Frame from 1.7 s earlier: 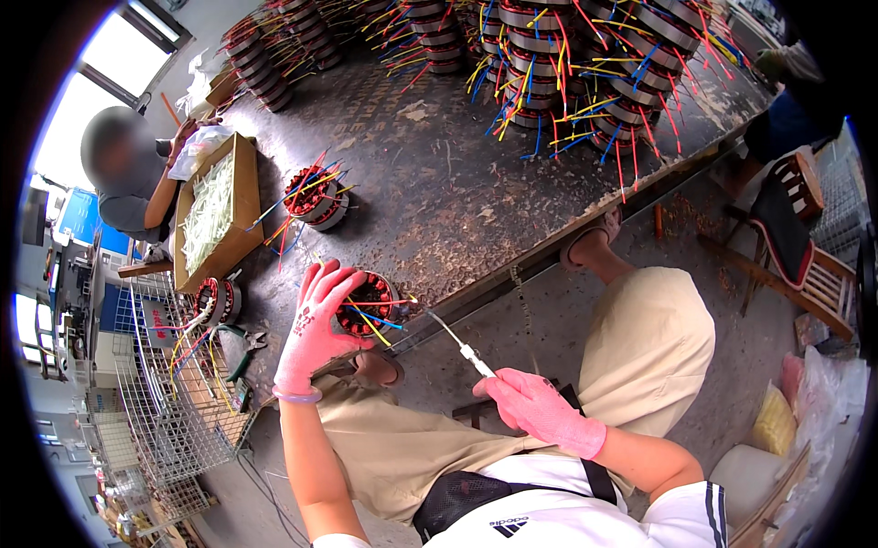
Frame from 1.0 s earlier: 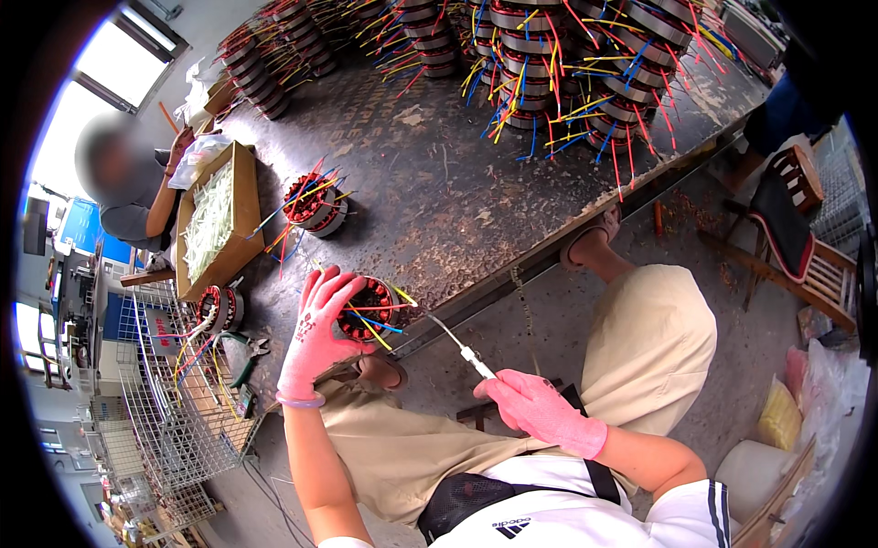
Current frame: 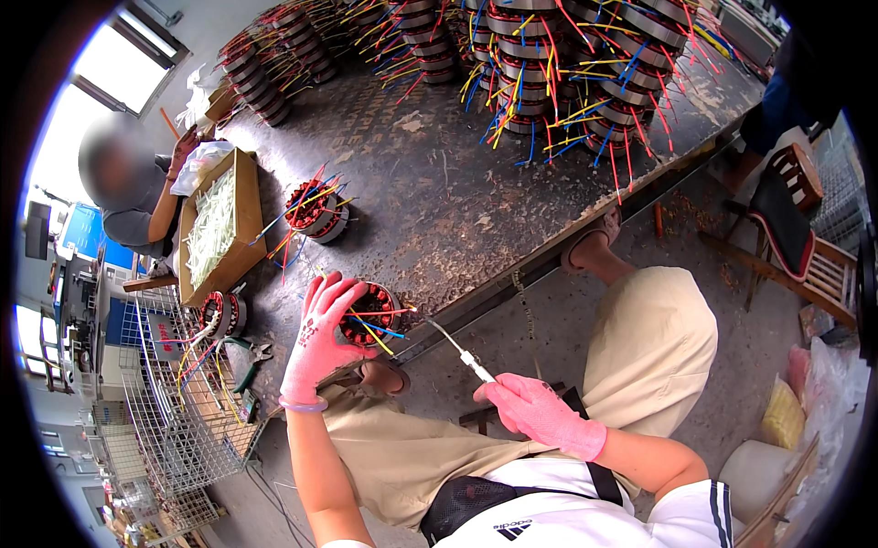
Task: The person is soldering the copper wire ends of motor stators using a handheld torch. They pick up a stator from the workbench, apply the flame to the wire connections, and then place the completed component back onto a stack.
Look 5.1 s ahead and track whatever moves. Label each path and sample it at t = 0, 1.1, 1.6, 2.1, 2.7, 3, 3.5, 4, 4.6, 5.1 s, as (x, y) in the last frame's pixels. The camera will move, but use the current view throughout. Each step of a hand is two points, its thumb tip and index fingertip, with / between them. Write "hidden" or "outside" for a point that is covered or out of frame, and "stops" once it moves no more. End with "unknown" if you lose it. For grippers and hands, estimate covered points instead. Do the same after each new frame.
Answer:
handheld gas torch: (473, 366) (474, 366) (474, 366) (483, 363) (564, 333) (569, 332) (571, 329) (566, 311) (561, 319) (639, 305)
motor stator with colored wires: (368, 314) (368, 314) (370, 314) (372, 314) (335, 373) (331, 375) (289, 298) (296, 197) stops
right hand: (489, 389)/(481, 405) (491, 390)/(480, 404) (490, 389)/(481, 405) (498, 387)/(488, 401) (579, 358)/(555, 370) (586, 360)/(559, 370) (587, 356)/(560, 369) (581, 335)/(559, 352) (577, 346)/(553, 358) (654, 338)/(619, 345)

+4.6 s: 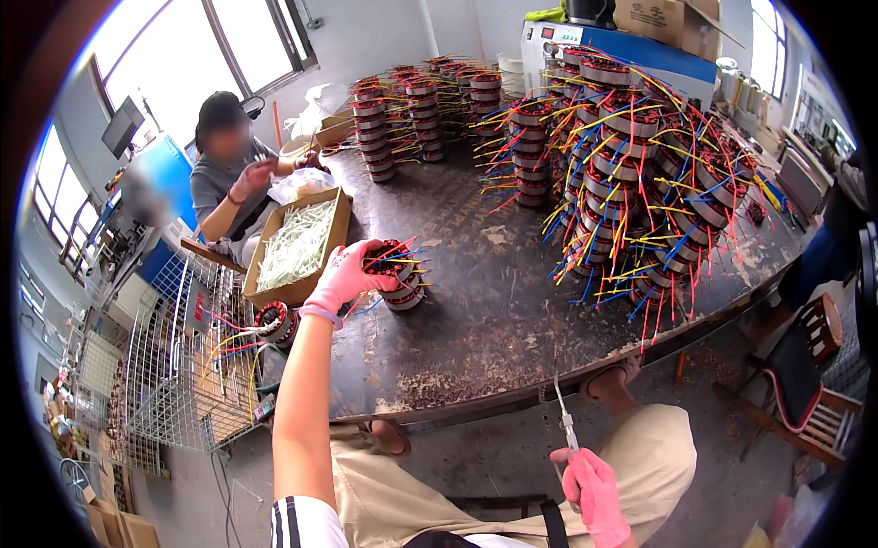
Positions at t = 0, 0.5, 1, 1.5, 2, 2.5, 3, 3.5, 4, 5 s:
handheld gas torch: (569, 430) (632, 432) (683, 421) (698, 417) (642, 433) (519, 440) (517, 444) (518, 444) (520, 444) (511, 454)
motor stator with colored wires: (631, 115) (631, 115) (619, 120) (617, 130) (469, 279) (400, 370) stops
left hand: (393, 286)/(381, 244) (415, 209)/(401, 175) (652, 126)/(603, 96) (650, 133)/(594, 88) (495, 325)/(468, 239) (416, 398)/(403, 343) (444, 389)/(410, 334) (443, 398)/(438, 348) (413, 340)/(412, 330) (419, 398)/(401, 339)
right hand: (575, 453)/(553, 460) (637, 459)/(609, 460) (682, 449)/(661, 446) (698, 439)/(677, 435) (648, 456)/(619, 461) (527, 456)/(509, 465) (525, 460)/(509, 470) (527, 460)/(510, 472) (526, 464)/(512, 471) (519, 472)/(505, 480)

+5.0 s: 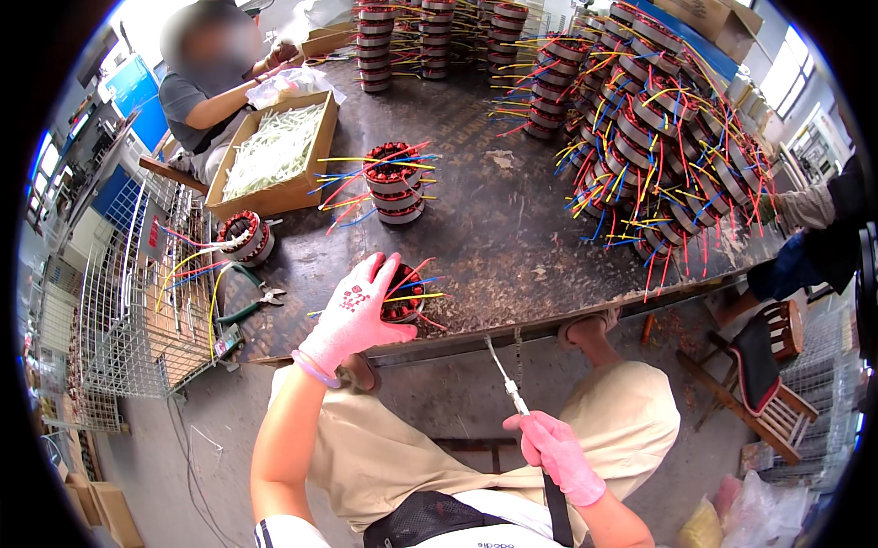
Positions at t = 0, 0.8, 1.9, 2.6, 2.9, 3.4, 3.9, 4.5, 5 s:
handheld gas torch: (516, 396) (500, 400) (488, 402) stops
right hand: (526, 416)/(506, 425) (509, 421)/(491, 430) (496, 424)/(479, 431) stops

